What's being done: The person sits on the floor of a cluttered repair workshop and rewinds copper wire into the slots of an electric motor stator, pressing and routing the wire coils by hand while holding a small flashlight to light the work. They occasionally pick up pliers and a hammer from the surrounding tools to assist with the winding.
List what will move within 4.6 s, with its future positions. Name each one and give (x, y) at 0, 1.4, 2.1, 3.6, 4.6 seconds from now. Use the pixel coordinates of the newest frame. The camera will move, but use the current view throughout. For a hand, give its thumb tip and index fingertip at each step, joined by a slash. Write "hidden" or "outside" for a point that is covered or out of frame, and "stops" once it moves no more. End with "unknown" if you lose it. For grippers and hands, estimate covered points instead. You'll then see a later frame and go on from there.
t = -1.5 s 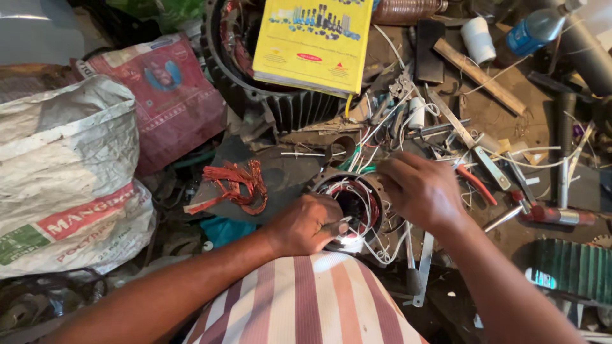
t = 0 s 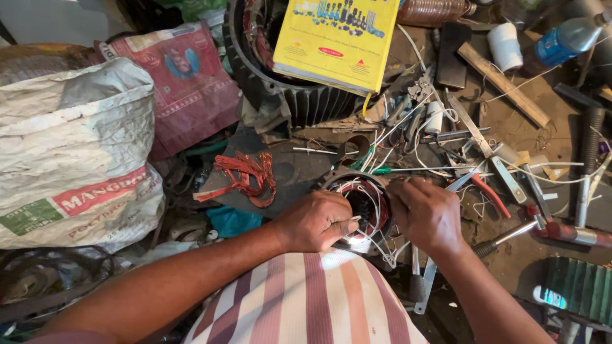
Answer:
white binding thread: (384, 250) (408, 192) (385, 249) (345, 200) (348, 199)
left hand: (356, 229)/(335, 228) (394, 179)/(384, 179) (384, 178)/(363, 186) (352, 191)/(364, 176) (363, 186)/(359, 178)
right hand: (392, 195)/(392, 188) (367, 220)/(364, 216) (359, 338)/(361, 330) (370, 207)/(374, 205) (368, 206)/(372, 204)

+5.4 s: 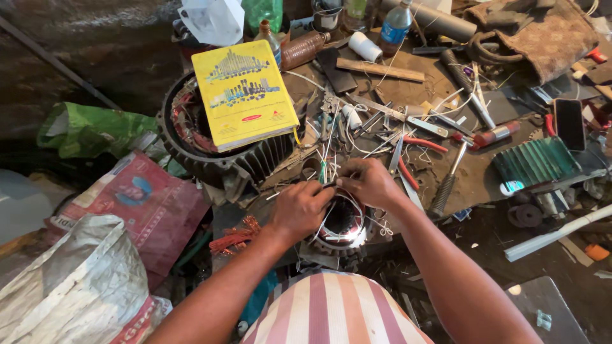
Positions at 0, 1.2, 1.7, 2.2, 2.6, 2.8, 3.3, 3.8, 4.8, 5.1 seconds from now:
white binding thread: (354, 203) (321, 228) (355, 209) (332, 235) (349, 215) (368, 212) (376, 225) (383, 237) (378, 230) (377, 232)
left hand: (326, 203)/(331, 191) (333, 198)/(335, 191) (338, 195)/(337, 188) (337, 193)/(334, 186) (342, 195)/(341, 192) (358, 228)/(358, 211) (372, 247)/(362, 245) (368, 250)/(357, 252) stops
right hand: (339, 183)/(341, 178) (336, 215)/(345, 213) (353, 233)/(351, 232) (316, 266)/(319, 275) (364, 228)/(359, 237) (380, 211)/(370, 224) (407, 193)/(402, 185) (350, 168)/(351, 173) (419, 184)/(429, 189) (445, 184)/(461, 185)

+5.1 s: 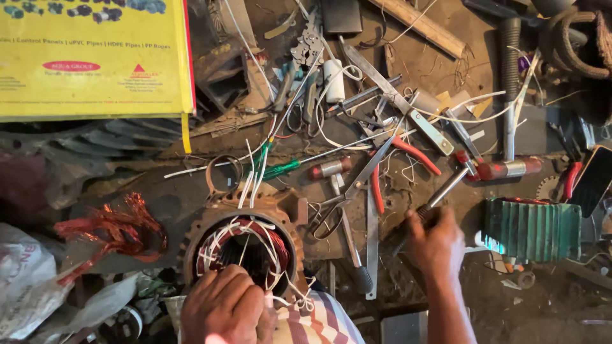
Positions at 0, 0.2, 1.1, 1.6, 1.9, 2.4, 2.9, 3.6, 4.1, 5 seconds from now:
small red-headed mallet: (347, 229) (347, 229) (347, 229) (377, 202) (320, 258) (301, 225) (303, 238) (287, 249) (336, 256) (339, 272)
white binding thread: (292, 290) (295, 289) (297, 290) (300, 283) (303, 294) (293, 268) (288, 277) (290, 279) (295, 281) (354, 179)
left hand: (268, 307)/(249, 310) (273, 302)/(259, 294) (275, 301)/(257, 305) (285, 315)/(268, 301) (283, 308)/(278, 281) (284, 308)/(273, 295) (287, 310)/(265, 308) (285, 307)/(264, 301) (287, 308)/(265, 302) (349, 149)/(355, 154)
right hand: (414, 211)/(432, 218) (401, 205)/(420, 210) (358, 201)/(378, 189) (395, 219)/(395, 199) (376, 255)/(364, 237) (369, 224)/(341, 209) (380, 228)/(347, 212) (368, 229)/(333, 217) (368, 228)/(332, 217) (418, 256)/(386, 241)

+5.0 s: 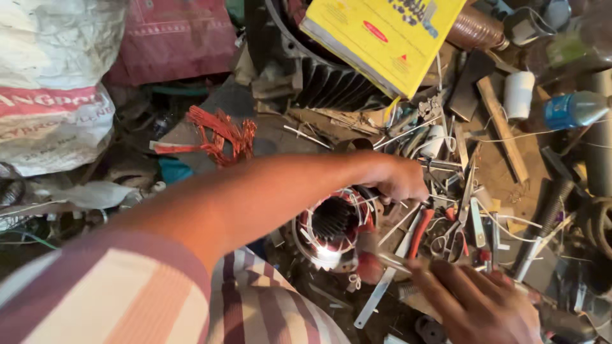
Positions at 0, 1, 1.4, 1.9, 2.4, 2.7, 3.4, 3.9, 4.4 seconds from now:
small red-headed mallet: (411, 270) (370, 260) (363, 282) (408, 269) (462, 298) (410, 267) (466, 290) stops
green-handled screwdriver: (373, 183) (373, 183) (373, 183) (373, 183) (373, 183) (373, 183) (468, 209) outside outside
white binding thread: (397, 225) (405, 219) (394, 225) (378, 241) (366, 235) (361, 260) (358, 256) (356, 255) (354, 254)
left hand: (408, 199)/(409, 207) (422, 202)/(419, 201) (407, 192)/(406, 191) (402, 198)/(406, 193) (405, 195)/(392, 191) (325, 254)/(315, 248) (320, 240)/(311, 239) stops
right hand: (447, 304)/(430, 277) (418, 291)/(376, 248) (417, 309)/(370, 262) (428, 298)/(427, 260) (428, 296)/(446, 274) (385, 265)/(394, 249) (443, 209)/(457, 194) outside outside

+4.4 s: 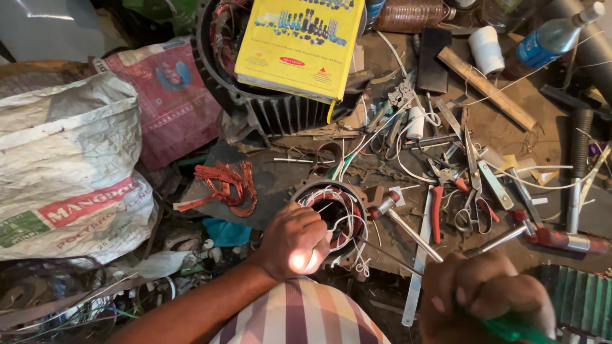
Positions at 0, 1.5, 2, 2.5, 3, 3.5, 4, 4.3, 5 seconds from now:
green-handled screwdriver: (469, 308) (500, 226) (432, 216) (350, 308) (482, 194) (476, 225) (457, 303) (430, 225) (496, 192)
white binding thread: (355, 244) (357, 247) (359, 246) (357, 231) (361, 248) stops
left hand: (320, 238)/(310, 241) (322, 247)/(310, 246) (323, 245)/(312, 244) (325, 251)/(314, 247) (322, 251)/(313, 248) (321, 250)/(313, 247) (322, 246)/(312, 247) stops
right hand: (531, 333)/(484, 314) (532, 213)/(495, 225) (427, 214)/(418, 218) (327, 294)/(343, 285) (511, 162)/(482, 191) (494, 199)/(474, 223) (446, 257)/(436, 271) (415, 220)/(413, 227) (540, 182)/(508, 193)

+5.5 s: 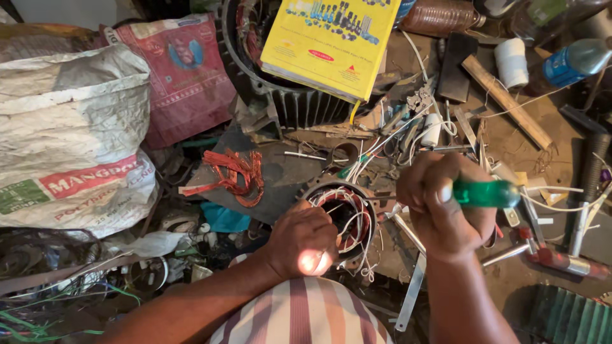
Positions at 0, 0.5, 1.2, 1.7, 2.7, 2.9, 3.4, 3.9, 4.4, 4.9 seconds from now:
green-handled screwdriver: (451, 193) (410, 236) (388, 178) stops
white binding thread: (363, 248) (363, 251) (389, 219) (389, 323) (318, 291) (315, 293) (339, 302) (346, 270) (347, 262) (353, 269)
left hand: (335, 241)/(325, 243) (337, 242)/(327, 242) (384, 215)/(372, 213) (334, 258)/(323, 252) (329, 255)/(327, 253) (330, 252)/(321, 248) (328, 248)/(311, 244) stops
right hand: (436, 196)/(430, 207) (386, 227)/(390, 236) (415, 211)/(396, 205) outside (350, 279)/(352, 278) (337, 282)/(343, 279) (396, 308)/(398, 300) (379, 252)/(386, 245) (371, 237)/(376, 233) (385, 230)/(392, 219)

